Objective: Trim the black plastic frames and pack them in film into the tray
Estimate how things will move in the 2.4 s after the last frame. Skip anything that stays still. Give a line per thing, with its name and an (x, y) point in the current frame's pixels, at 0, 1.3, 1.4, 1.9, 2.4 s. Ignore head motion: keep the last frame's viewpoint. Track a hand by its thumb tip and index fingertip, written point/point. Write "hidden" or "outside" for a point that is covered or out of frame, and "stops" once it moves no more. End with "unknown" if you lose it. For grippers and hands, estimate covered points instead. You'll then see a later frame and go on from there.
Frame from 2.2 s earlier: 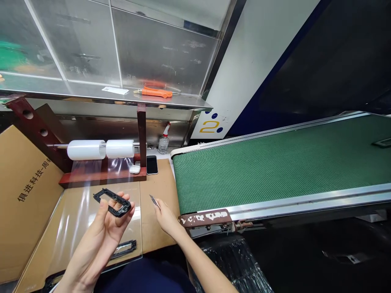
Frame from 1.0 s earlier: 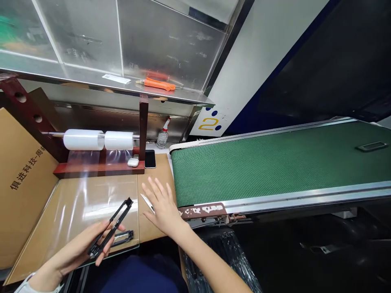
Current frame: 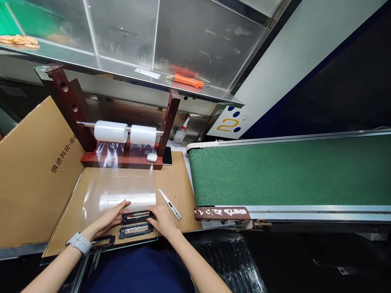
left hand: (125, 199)/(130, 202) (136, 229)/(136, 212) (135, 229)/(136, 212) (133, 223)/(134, 208) (133, 184)/(134, 185)
right hand: (148, 220)/(147, 210) (139, 194)/(138, 187) (139, 192)/(138, 187) (151, 183)/(151, 180) unknown

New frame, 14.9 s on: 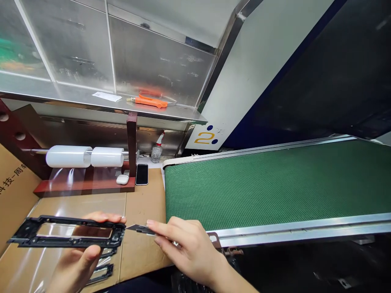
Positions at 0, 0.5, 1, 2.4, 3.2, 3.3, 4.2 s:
black plastic frame: (68, 233) (78, 232) (84, 219) (79, 220) (49, 238) (73, 221) (109, 240)
slim silver utility knife: (150, 232) (174, 244) (160, 232) (145, 223) (135, 249) (133, 254) (133, 254)
clear plastic film sheet: (76, 210) (76, 210) (76, 210) (76, 210) (76, 210) (76, 210) (65, 232)
left hand: (98, 237)/(103, 217) (110, 237)/(109, 217) (110, 229)/(107, 207) (107, 218)/(100, 199) (85, 239)/(86, 211) (82, 235)/(89, 206) (69, 230)/(68, 247)
right hand: (159, 239)/(148, 223) (167, 245)/(150, 231) (166, 238)/(154, 222) (136, 223)/(135, 210) (104, 241)/(103, 239) (125, 227)/(122, 221) (115, 251)/(109, 229)

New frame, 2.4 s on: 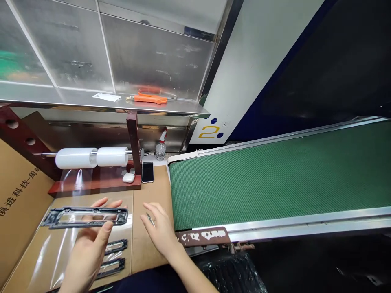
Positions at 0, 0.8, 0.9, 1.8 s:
black plastic frame: (86, 217) (59, 235) (81, 218) (115, 236)
slim silver utility knife: (151, 220) (142, 244) (140, 249) (140, 249)
left hand: (112, 215)/(105, 197) (92, 235)/(92, 208) (89, 231)/(96, 204) (80, 228)/(81, 243)
right hand: (142, 219)/(141, 207) (110, 237)/(110, 235) (131, 223)/(128, 218) (122, 247)/(115, 226)

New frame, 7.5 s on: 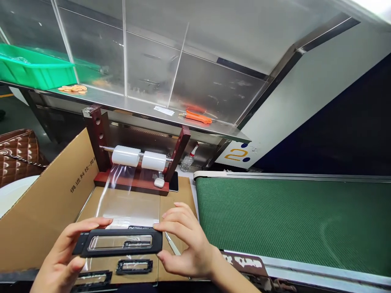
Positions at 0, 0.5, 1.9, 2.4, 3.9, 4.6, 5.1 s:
black plastic frame: (119, 242) (130, 253) (135, 216) (145, 217) (154, 202) (106, 278) (100, 257)
slim silver utility knife: (173, 246) (173, 246) (194, 244) (210, 240) (186, 247) (189, 241) (189, 241)
clear plastic film sheet: (127, 210) (127, 210) (127, 210) (127, 210) (127, 210) (127, 210) (119, 221)

